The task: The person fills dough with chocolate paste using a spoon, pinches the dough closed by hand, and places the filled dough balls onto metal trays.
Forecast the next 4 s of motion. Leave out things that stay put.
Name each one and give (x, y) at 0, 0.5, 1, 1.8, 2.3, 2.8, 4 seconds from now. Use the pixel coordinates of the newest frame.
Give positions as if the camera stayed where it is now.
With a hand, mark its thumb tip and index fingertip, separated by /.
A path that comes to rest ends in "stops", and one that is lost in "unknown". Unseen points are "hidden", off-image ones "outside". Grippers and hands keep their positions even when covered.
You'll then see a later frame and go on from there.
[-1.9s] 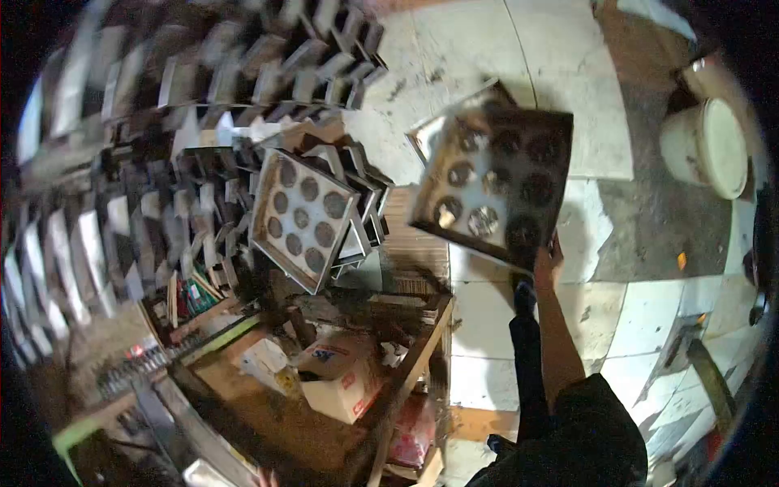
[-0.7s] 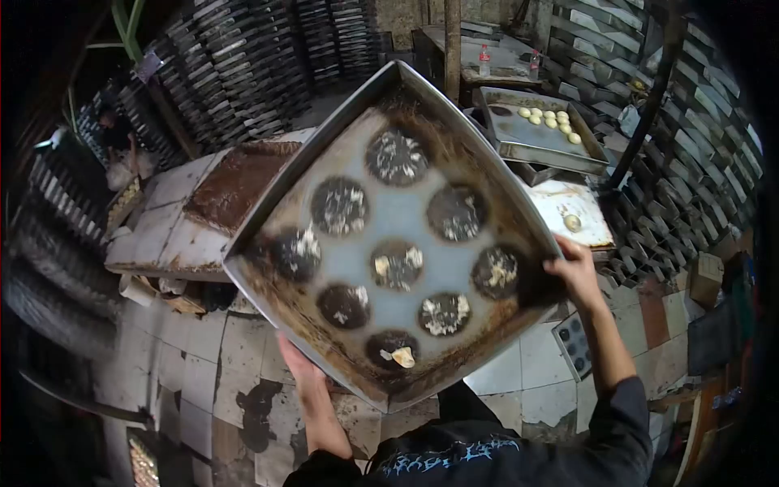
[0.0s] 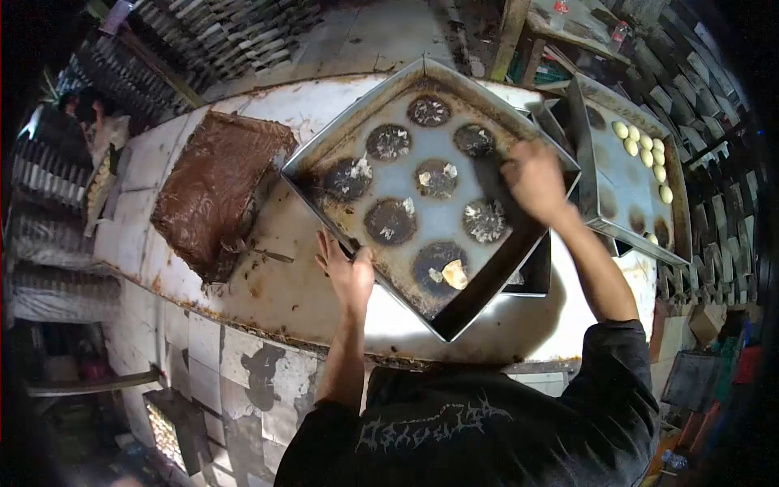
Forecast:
metal spoon: (268, 254) (268, 254) (268, 254) (268, 254) (268, 254) (268, 254) (212, 213)
pale dough ball: (666, 194) (666, 194) (666, 194) (666, 194) (665, 191) (431, 424) (183, 297)
left hand: (364, 246)/(325, 221) (368, 240)/(325, 218) (332, 331)/(305, 312) (411, 385)/(411, 376) (459, 409)/(453, 399) (453, 432)/(442, 418) (176, 307)/(186, 290)
right hand: (514, 171)/(516, 157) (469, 277)/(465, 247) (453, 353)/(462, 346) (666, 245)/(670, 238) (667, 185)/(667, 182) (451, 448)/(443, 444) (203, 218)/(200, 214)

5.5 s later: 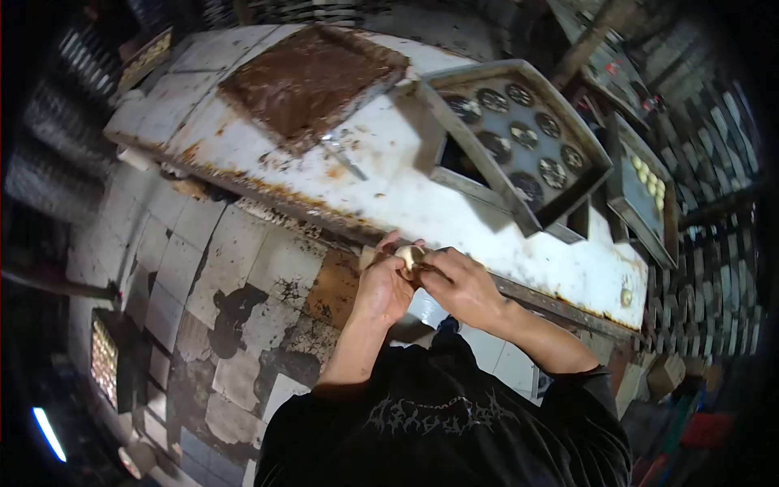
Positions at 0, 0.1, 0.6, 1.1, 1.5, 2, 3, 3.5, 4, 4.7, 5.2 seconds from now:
metal spoon: (343, 159) (343, 159) (343, 159) (343, 159) (343, 159) (343, 159) (343, 159) (324, 145) (321, 131) (339, 136) (344, 143)
pale dough ball: (409, 257) (446, 259) (598, 280) (610, 275) (592, 279) (528, 183) stops
pale dough ball: (641, 175) (641, 175) (641, 175) (641, 175) (641, 175) (641, 175) (372, 312) (311, 225) (310, 174) (209, 168) (353, 245)
left hand: (404, 259)/(392, 226) (444, 261)/(431, 223) (605, 285)/(608, 269) (546, 289)/(545, 271) (522, 267)/(531, 251) (569, 275)/(576, 271) (370, 294)/(353, 280) (292, 213)/(291, 204) (290, 149)/(295, 142) (191, 170)/(196, 155) (352, 242)/(349, 220)
right hand: (428, 279)/(428, 269) (464, 275)/(465, 264) (607, 302)/(610, 290) (611, 263)/(611, 268) (595, 269)/(594, 266) (621, 130)/(621, 134) (350, 294)/(351, 286) (312, 143)/(311, 142) (309, 116)/(304, 109) (329, 134)/(331, 117) (368, 263)/(359, 247)

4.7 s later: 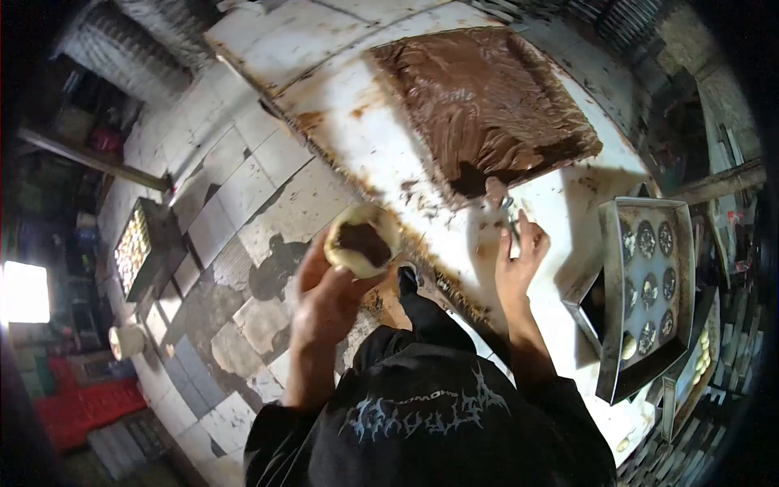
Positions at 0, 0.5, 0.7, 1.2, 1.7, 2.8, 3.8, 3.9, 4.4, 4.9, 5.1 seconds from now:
metal spoon: (508, 213) (509, 223) (509, 223) (509, 223) (509, 223) (509, 223) (509, 223) (509, 223) (503, 200) (511, 152) (495, 173)
pale dough ball: (363, 241) (482, 377) (542, 394) (647, 416) (611, 422) (650, 339) stops
pale dough ball: (704, 336) (704, 336) (704, 336) (704, 336) (704, 336) (704, 336) (518, 403) (467, 422) (444, 316) (497, 282) (434, 258)
left hand: (345, 267)/(348, 218) (487, 389)/(496, 367) (548, 405)/(561, 391) (658, 421)/(662, 412) (619, 445)/(645, 420) (584, 454)/(605, 435) (534, 449)/(540, 430) (487, 452)/(491, 436) (447, 342)/(446, 317) (494, 255)/(504, 218) (434, 226)/(445, 220)
right hand: (510, 229)/(523, 212) (493, 419)/(495, 409) (555, 430)/(559, 423) (636, 444)/(649, 434) (614, 421)/(619, 416) (694, 360)/(698, 351) (540, 469)/(537, 462) (496, 476)/(491, 468) (501, 218)/(519, 205) (487, 155)/(484, 156) (499, 162)/(497, 163)

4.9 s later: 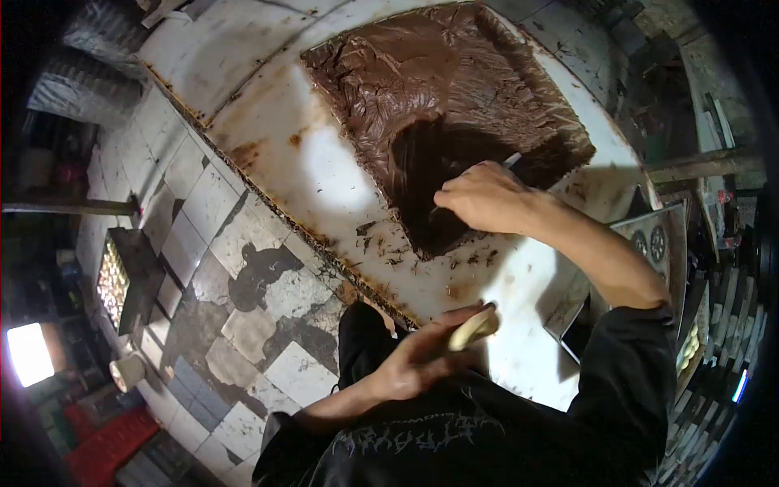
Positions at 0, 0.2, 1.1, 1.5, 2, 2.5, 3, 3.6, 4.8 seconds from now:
metal spoon: (487, 177) (467, 207) (470, 270) stops
pale dough ball: (472, 329) (401, 307) (385, 433) (489, 445) (612, 442) (611, 412) (613, 411) (661, 376) (656, 332)
pale dough ball: (685, 363) (685, 363) (685, 363) (685, 363) (685, 363) (685, 363) (685, 363) (685, 363) (558, 451)
left hand: (461, 357)/(475, 304) (392, 312)/(407, 289) (377, 464)/(373, 407) (489, 448)/(500, 430) (618, 449)/(624, 436) (610, 421)/(624, 409) (582, 440)/(590, 433) (546, 440)/(556, 427) (564, 461)/(573, 447)
right hand: (456, 198)/(452, 196) (471, 209)/(469, 209) (455, 368)/(448, 358) (503, 479)/(506, 477) (621, 458)/(626, 454) (629, 428)/(630, 425) (615, 410)/(614, 409) (661, 387)/(669, 379) outside/(570, 486)

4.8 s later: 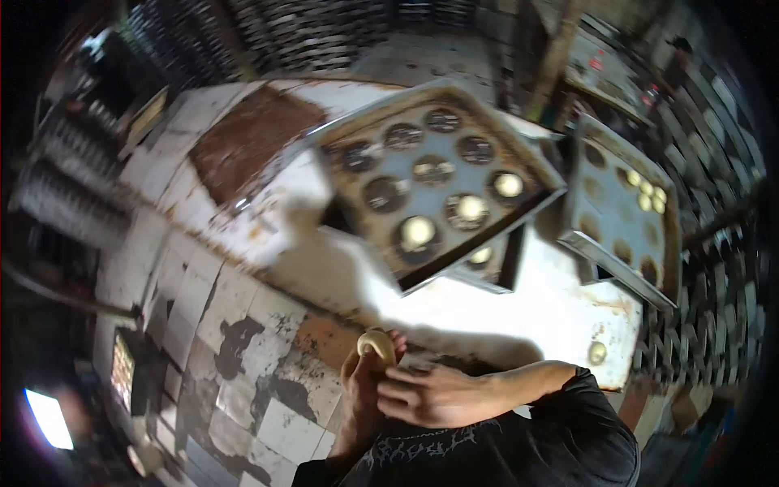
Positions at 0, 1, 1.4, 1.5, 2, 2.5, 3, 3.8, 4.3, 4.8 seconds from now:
metal spoon: (253, 214) (221, 202) (226, 200) (219, 201) (251, 193) (265, 207) stops
pale dough ball: (376, 348) (243, 255) (228, 217) (222, 217) (149, 239) (237, 318) (486, 318) (569, 326) (494, 315) (382, 189)
left hand: (357, 344)/(377, 329) (212, 258)/(217, 245) (211, 213)/(213, 207) (202, 210)/(205, 203) (139, 249)/(139, 232) (233, 324)/(233, 301) (479, 315)/(492, 298) (462, 336)/(473, 320) (374, 348)/(392, 333) (417, 352)/(432, 332)
right hand: (403, 402)/(386, 390) (210, 205)/(211, 203) (207, 200)/(208, 194) (203, 204)/(202, 197) (240, 203)/(238, 198) (220, 340)/(220, 331) (499, 349)/(503, 331) (556, 314)/(562, 314) (477, 313)/(481, 297) (470, 146)/(483, 136)

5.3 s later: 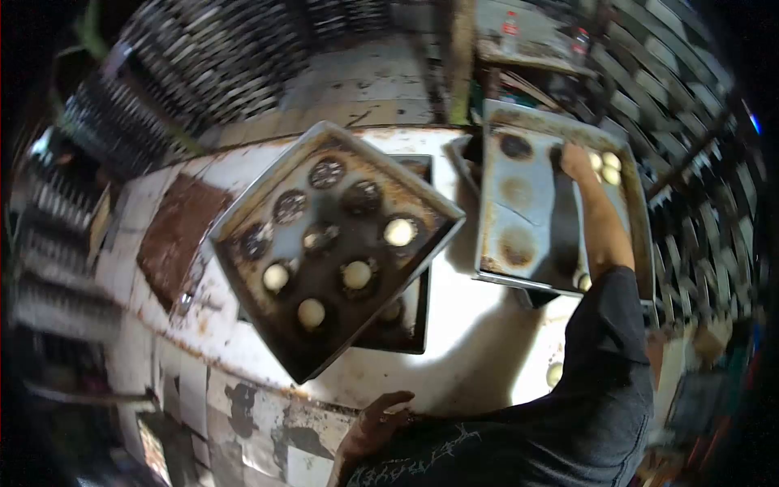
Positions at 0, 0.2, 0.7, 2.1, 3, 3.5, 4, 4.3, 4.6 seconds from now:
metal spoon: (201, 303) (201, 303) (201, 303) (148, 307) (198, 315) stops
pale dough ball: (577, 158) (529, 158) (234, 472) (153, 334) (171, 427) (218, 439) (463, 382) (451, 387) (490, 347)
left hand: (407, 414)/(408, 395) (374, 426)/(381, 404) (236, 469)/(235, 458) (145, 335)/(153, 327) (162, 432)/(160, 403) (219, 440)/(218, 423) (471, 387)/(468, 368) (432, 394)/(432, 378) (376, 415)/(377, 399)
right hand: (566, 145)/(568, 136) (530, 157)/(536, 150) outside/(239, 486) (132, 303)/(135, 300) (156, 412)/(161, 412) (214, 446)/(209, 437) (478, 419)/(481, 410) (454, 385)/(455, 376) (475, 347)/(480, 346)

